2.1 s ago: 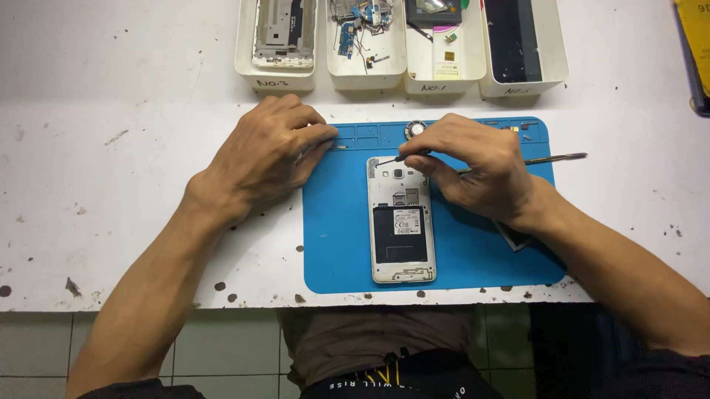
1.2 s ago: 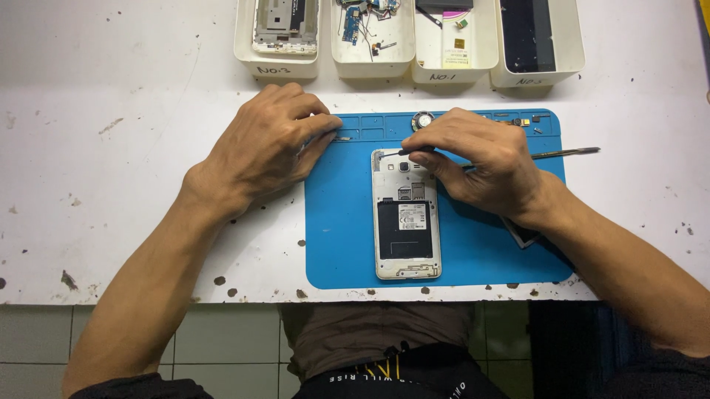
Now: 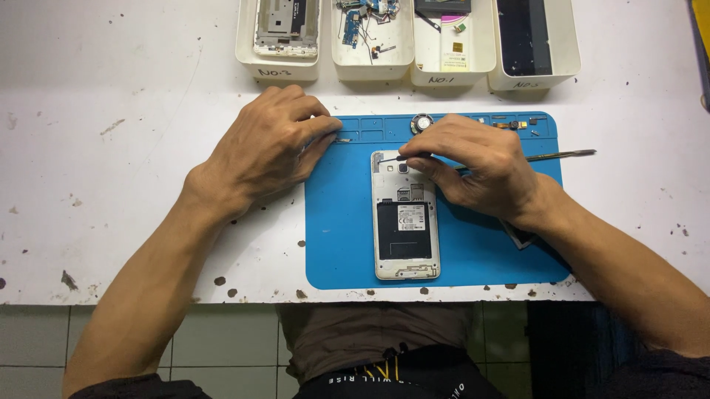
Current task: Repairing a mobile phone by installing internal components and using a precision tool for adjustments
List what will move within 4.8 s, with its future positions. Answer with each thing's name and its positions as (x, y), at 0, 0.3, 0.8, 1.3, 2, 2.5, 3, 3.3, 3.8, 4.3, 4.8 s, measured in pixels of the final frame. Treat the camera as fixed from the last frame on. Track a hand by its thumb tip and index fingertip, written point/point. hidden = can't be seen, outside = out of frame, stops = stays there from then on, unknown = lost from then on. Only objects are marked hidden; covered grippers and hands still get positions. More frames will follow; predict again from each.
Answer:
small black-handled precision screwdriver: (414, 156) (414, 156) (421, 158) (412, 144) (407, 145) (389, 144) (378, 140) (383, 141) (375, 157) (382, 148) (382, 146)
left hand: (334, 138)/(337, 125) (348, 156)/(372, 145) (341, 172)/(381, 156) (353, 164)/(378, 160) (352, 167)/(379, 162) (321, 142)/(344, 132) (323, 135)/(344, 126) (319, 128)/(340, 120) (323, 130)/(341, 121) stops
right hand: (409, 160)/(405, 151) (411, 158)/(406, 151) (410, 168)/(406, 155) (413, 148)/(411, 138) (406, 150)/(404, 142) (371, 155)/(380, 150) (379, 145)/(363, 120) (368, 151)/(375, 136) (368, 161)/(365, 150) (385, 146)/(369, 137) (382, 157)/(369, 137)

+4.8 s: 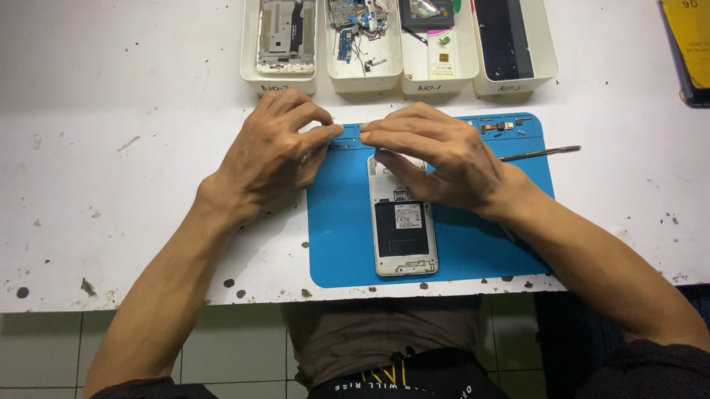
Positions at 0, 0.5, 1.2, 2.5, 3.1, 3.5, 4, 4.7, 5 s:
left hand: (323, 140)/(339, 127) (326, 142)/(340, 128) (378, 167)/(376, 112) (371, 165)/(366, 134) (375, 167)/(375, 133) (367, 156)/(371, 139) (382, 161)/(367, 121) (378, 164)/(370, 119) (382, 162)/(373, 124)
right hand: (377, 157)/(364, 139) (364, 160)/(364, 143) (364, 158)/(381, 140) (372, 159)/(364, 152) (376, 159)/(360, 145) (363, 153)/(376, 139) (376, 161)/(365, 144) (374, 154)/(365, 141) (366, 154)/(373, 138)

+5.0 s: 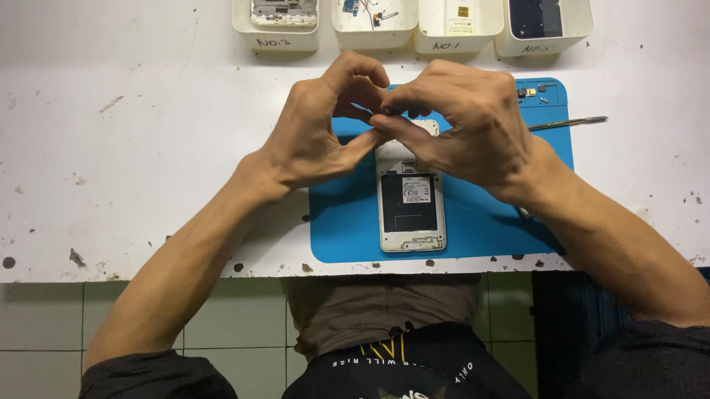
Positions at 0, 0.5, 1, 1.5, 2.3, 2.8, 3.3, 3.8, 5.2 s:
small black-handled precision screwdriver: (386, 112) (383, 118) (394, 112) (386, 111) (391, 119) (392, 113) (392, 108) (477, 32) (466, 103)
left hand: (392, 131)/(385, 86) (381, 132)/(383, 78) (396, 134)/(385, 84) (398, 129)/(386, 77) (397, 136)/(384, 79) (398, 135)/(389, 81) (350, 98)/(369, 93) (337, 145)/(388, 122) (403, 115)/(422, 115)
right hand: (374, 121)/(384, 103) (386, 124)/(381, 115) (380, 141)/(387, 94) (369, 124)/(385, 104) (369, 144)/(385, 107) (368, 128)/(398, 108) (368, 126)/(401, 108) (483, 42)/(471, 27) (463, 108)/(458, 98)

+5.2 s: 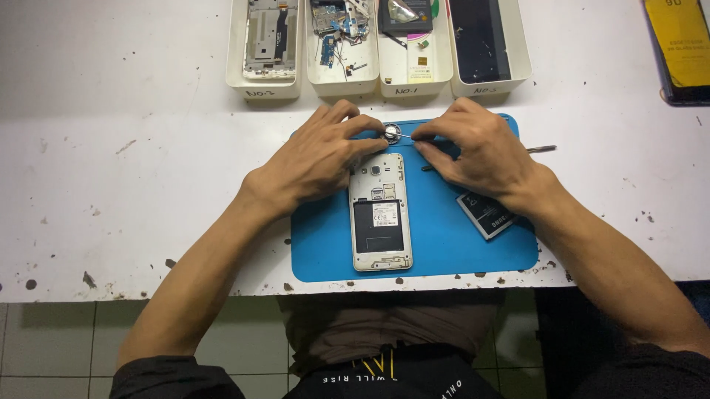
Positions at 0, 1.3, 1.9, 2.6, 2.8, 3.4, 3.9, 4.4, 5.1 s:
small black-handled precision screwdriver: (424, 139) (435, 131) (426, 141) (398, 106) (376, 110) (377, 116) (376, 119) (379, 118) (385, 122)
left hand: (367, 151)/(385, 150) (366, 143)/(383, 147) (363, 143)/(384, 144) (288, 120)/(311, 117) (293, 122)/(313, 121) (293, 121)/(312, 121) (310, 125)/(334, 124) (314, 131)/(350, 134) (317, 134)/(341, 131)
right hand: (421, 142)/(416, 135) (437, 132)/(434, 130) (424, 138)/(424, 136) (391, 109)/(389, 104) (370, 109)/(371, 106) (374, 115)/(372, 110) (373, 117)/(373, 113) (376, 118)/(377, 114) (382, 117)/(384, 116)

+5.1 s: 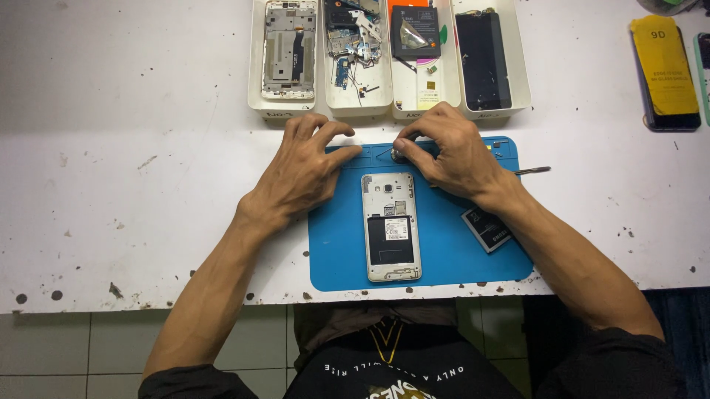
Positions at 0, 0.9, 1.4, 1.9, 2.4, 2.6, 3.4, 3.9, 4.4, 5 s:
small black-handled precision screwdriver: (401, 145) (411, 138) (471, 107) (474, 138) (466, 139) (468, 138) (500, 192) (490, 229) (491, 239) (488, 257)
left hand: (337, 154)/(359, 151) (362, 161)/(365, 152) (375, 165)/(373, 156) (367, 149)/(374, 142) (362, 149)/(370, 144) (360, 148)/(370, 143) (447, 221)/(436, 192) (451, 244)/(461, 233) (441, 250)/(442, 247) (437, 262)/(432, 256)
right hand: (398, 141)/(400, 139) (407, 134)/(405, 137) (466, 112)/(468, 105) (466, 135)/(468, 134) (457, 136)/(459, 134) (460, 134)/(462, 134) (502, 188)/(495, 186) (509, 228)/(486, 229) (509, 237)/(488, 235) (504, 256)/(492, 248)

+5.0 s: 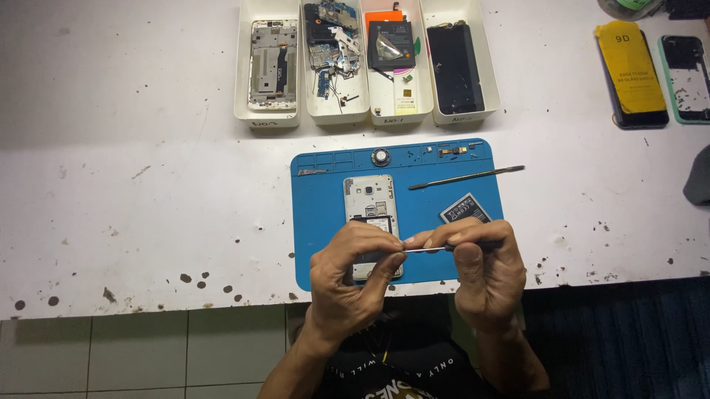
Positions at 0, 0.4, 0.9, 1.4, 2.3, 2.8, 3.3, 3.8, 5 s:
small black-handled precision screwdriver: (450, 247) (450, 248) (443, 243) (426, 264) (409, 262) (395, 271) hidden hidden hidden
left hand: (405, 254)/(399, 248) (402, 256)/(399, 250) (399, 256)/(396, 244) (371, 275)/(380, 263) (372, 276)/(378, 263) (373, 275)/(377, 262) stops
right hand: (464, 245)/(455, 238) (457, 244)/(450, 240) (452, 241)/(444, 235) (421, 260)/(419, 260) (402, 264)/(400, 262) (389, 272)/(393, 272) (380, 273)/(389, 278) (381, 278)/(371, 265) (385, 292)/(376, 290)

